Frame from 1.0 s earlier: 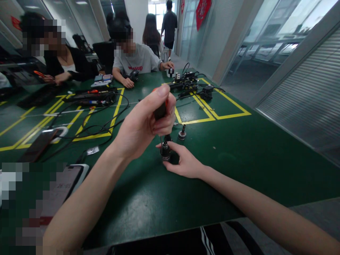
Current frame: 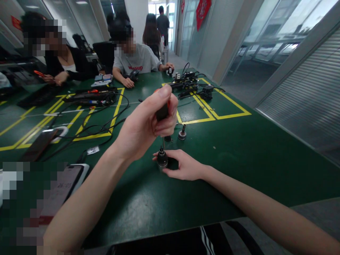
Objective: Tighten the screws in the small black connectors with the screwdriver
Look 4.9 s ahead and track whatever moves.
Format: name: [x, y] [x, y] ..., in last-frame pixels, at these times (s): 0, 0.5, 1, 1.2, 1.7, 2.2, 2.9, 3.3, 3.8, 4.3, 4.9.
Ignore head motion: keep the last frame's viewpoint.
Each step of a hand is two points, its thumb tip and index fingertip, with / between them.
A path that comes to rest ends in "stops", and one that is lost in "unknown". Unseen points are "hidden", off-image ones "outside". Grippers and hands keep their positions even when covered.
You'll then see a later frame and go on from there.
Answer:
small black connector with metal ring: [162, 159] [161, 155] [166, 150] stops
left hand: [170, 86]/[173, 117] [174, 84]/[173, 121] [156, 68]/[175, 107] [155, 77]/[177, 102] [160, 72]/[183, 101] [156, 71]/[183, 96] [159, 71]/[173, 101] [154, 66]/[177, 96] [163, 77]/[165, 93] [154, 72]/[170, 96] [149, 70]/[175, 95]
right hand: [159, 173]/[155, 164] [160, 168]/[154, 156] [163, 160]/[160, 153] [161, 158]/[164, 150] [161, 158]/[165, 151] [161, 159]/[163, 153] [161, 160]/[163, 155] [162, 160]/[160, 155] [164, 160]/[158, 154] [163, 160]/[161, 155] [167, 161]/[158, 153]

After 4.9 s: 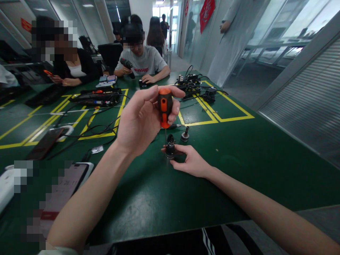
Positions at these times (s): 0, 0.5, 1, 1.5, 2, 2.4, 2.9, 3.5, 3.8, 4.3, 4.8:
orange and black screwdriver: [165, 119] [168, 119] [171, 119] [175, 120] [172, 120] [175, 122] [175, 126] [170, 122] [168, 122] [167, 122] [165, 122]
left hand: [158, 74]/[182, 99] [175, 88]/[180, 94] [181, 89]/[184, 96] [182, 92]/[188, 98] [176, 83]/[188, 98] [177, 82]/[189, 107] [199, 106]/[176, 104] [170, 76]/[185, 106] [184, 89]/[172, 101] [174, 84]/[175, 102] [167, 72]/[180, 105]
right hand: [170, 162]/[162, 154] [169, 163]/[161, 154] [165, 166]/[163, 156] [165, 165]/[162, 159] [165, 165]/[160, 154] [162, 166]/[166, 155] [167, 163]/[162, 153] [168, 162]/[165, 159] [165, 163]/[164, 156] stops

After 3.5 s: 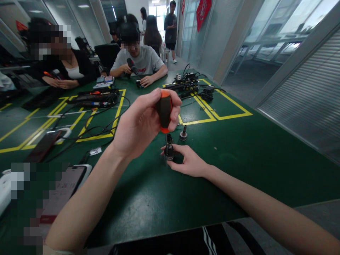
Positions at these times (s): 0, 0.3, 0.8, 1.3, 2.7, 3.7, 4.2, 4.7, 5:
orange and black screwdriver: [165, 122] [163, 122] [162, 122] [160, 121] [160, 120] [157, 119] [159, 117] [154, 114] [156, 117]
left hand: [163, 75]/[180, 105] [177, 88]/[167, 101] [168, 83]/[170, 101] [160, 71]/[175, 104] [162, 82]/[167, 101] [176, 88]/[159, 98] [169, 86]/[166, 100] [150, 73]/[164, 97] [167, 88]/[156, 97]
right hand: [167, 162]/[164, 158] [164, 162]/[163, 156] [164, 163]/[164, 156] [163, 164]/[164, 155] [166, 162]/[163, 154] [164, 162]/[160, 148] stops

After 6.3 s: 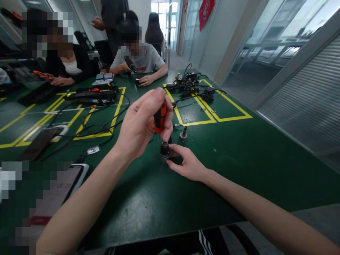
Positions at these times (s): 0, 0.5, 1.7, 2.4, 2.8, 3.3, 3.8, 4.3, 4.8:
orange and black screwdriver: [159, 123] [152, 121] [151, 120] [150, 118] [153, 117] [156, 121] stops
left hand: [174, 79]/[170, 111] [144, 56]/[168, 103] [149, 64]/[166, 102] [149, 73]/[160, 101] [165, 82]/[158, 97] [168, 84]/[160, 100] [160, 73]/[168, 104] [152, 69]/[174, 104] [172, 86]/[162, 95]

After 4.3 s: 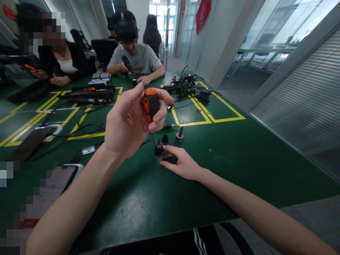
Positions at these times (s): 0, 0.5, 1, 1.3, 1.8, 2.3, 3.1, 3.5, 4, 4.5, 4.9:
left hand: [149, 69]/[170, 104] [169, 86]/[159, 95] [145, 63]/[164, 112] [138, 62]/[160, 109] [168, 88]/[158, 106] [155, 71]/[168, 108] [147, 64]/[166, 108] [165, 84]/[160, 105] [154, 72]/[164, 108] [143, 64]/[166, 109] [164, 86]/[158, 103]
right hand: [160, 163]/[154, 150] [159, 164]/[155, 151] [159, 163]/[155, 151] [160, 163]/[155, 151] [161, 163]/[156, 144] [162, 162]/[156, 147] [161, 162]/[155, 146] [161, 162]/[155, 146] [161, 162]/[155, 146] [163, 160]/[155, 142] [159, 162]/[157, 147]

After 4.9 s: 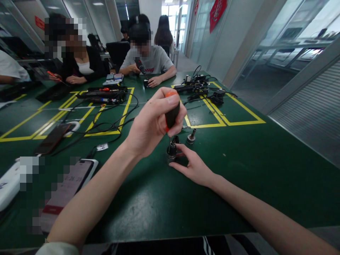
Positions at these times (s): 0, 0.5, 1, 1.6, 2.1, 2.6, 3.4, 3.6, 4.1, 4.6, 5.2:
orange and black screwdriver: [171, 122] [178, 121] [177, 125] [180, 119] [181, 119] [183, 115] [187, 114] [188, 110] [188, 109] [188, 112] [190, 113]
left hand: [187, 86]/[177, 103] [193, 99]/[187, 104] [206, 114]/[176, 102] [186, 98]/[188, 97] [193, 113]/[182, 96] [181, 138]/[174, 103] [173, 161]/[169, 155] [172, 162]/[168, 158] [172, 162]/[166, 160] [174, 165]/[167, 160] [172, 163]/[162, 163]
right hand: [170, 163]/[168, 148] [169, 161]/[170, 144] [168, 160]/[169, 143] [168, 160]/[167, 146] [204, 109]/[201, 92] [195, 77]/[178, 87] [205, 68]/[179, 95] [206, 65]/[176, 93] [206, 59]/[181, 94] [204, 65]/[183, 99] [200, 65]/[181, 103]

